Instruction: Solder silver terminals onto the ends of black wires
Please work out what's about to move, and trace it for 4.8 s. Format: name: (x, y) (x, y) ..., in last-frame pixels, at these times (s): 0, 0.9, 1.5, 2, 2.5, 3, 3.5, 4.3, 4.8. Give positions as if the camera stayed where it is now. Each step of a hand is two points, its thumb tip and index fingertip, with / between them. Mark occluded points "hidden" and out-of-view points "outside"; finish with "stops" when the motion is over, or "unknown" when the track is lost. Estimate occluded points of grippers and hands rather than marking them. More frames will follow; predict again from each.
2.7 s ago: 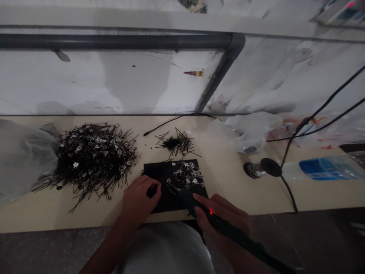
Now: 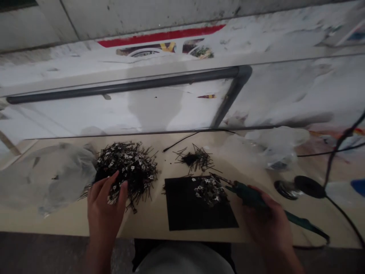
left hand: (123, 183)/(121, 174) (195, 191)/(198, 189) (189, 189)/(191, 193) (187, 192)/(189, 193) (191, 189)/(190, 191) (195, 191)/(196, 193) (194, 201)/(191, 197) (196, 189)/(197, 188) (195, 190)/(196, 191)
right hand: (258, 191)/(251, 188) (262, 191)/(257, 188) (264, 191)/(258, 188) (263, 191)/(257, 188) (264, 191)/(258, 188) (263, 192)/(259, 189) (265, 191)/(255, 186) (265, 192)/(258, 188) (265, 193)/(258, 188)

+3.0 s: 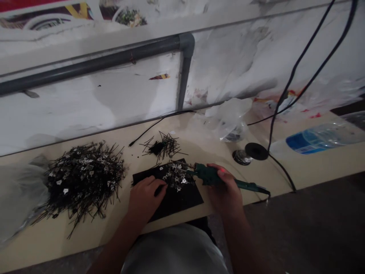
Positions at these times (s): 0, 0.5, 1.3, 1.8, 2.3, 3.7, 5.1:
left hand: (162, 184)/(163, 185) (160, 194)/(159, 190) (162, 181)/(164, 180) (162, 182)/(163, 182) (163, 181)/(167, 177) (158, 193)/(160, 194) (156, 200)/(156, 203)

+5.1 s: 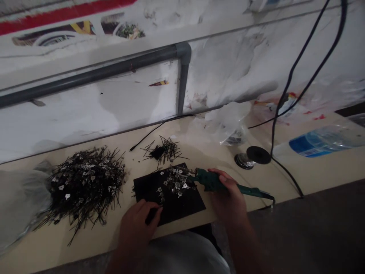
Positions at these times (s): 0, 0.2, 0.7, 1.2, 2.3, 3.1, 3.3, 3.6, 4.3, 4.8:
left hand: (157, 206)/(157, 209) (159, 208)/(159, 204) (165, 204)/(162, 203) (163, 198)/(162, 198) (169, 190)/(171, 188) (155, 209)/(155, 204) (159, 207)/(159, 208) (165, 206)/(166, 208) (166, 195)/(167, 197) (162, 213)/(163, 214)

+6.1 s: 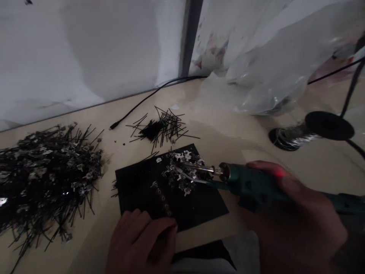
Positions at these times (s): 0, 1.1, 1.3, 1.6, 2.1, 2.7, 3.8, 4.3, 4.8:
green soldering iron: hidden (283, 196) (280, 197) (285, 198) (287, 198) (284, 196) outside outside outside
small silver terminal: (172, 219) (171, 234) stops
left hand: (165, 222)/(169, 222) (166, 231)/(170, 227) (131, 209)/(134, 198) (126, 184)/(130, 180) (127, 186)/(132, 185) (127, 180)/(132, 180) (143, 235)/(148, 232) (150, 237)/(154, 243) (150, 237)/(155, 243)

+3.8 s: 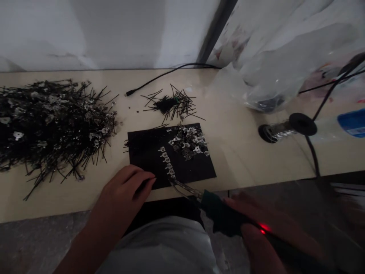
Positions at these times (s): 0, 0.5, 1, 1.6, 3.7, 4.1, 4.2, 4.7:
green soldering iron: (259, 236) (257, 242) (255, 250) (252, 249) hidden (268, 225) (260, 189) (255, 164)
left hand: (151, 177)/(154, 178) (156, 181)/(158, 186) (156, 181)/(158, 186) (157, 181)/(159, 186) (158, 180)/(158, 185) (158, 180)/(159, 185) stops
right hand: (239, 218)/(226, 200) (230, 225)/(231, 210) (233, 236)/(223, 208) (231, 233)/(233, 202) unknown

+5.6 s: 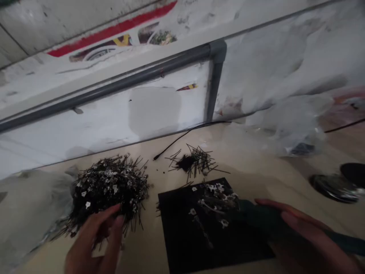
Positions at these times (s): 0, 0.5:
left hand: (120, 218)/(120, 206) (172, 200)/(175, 194)

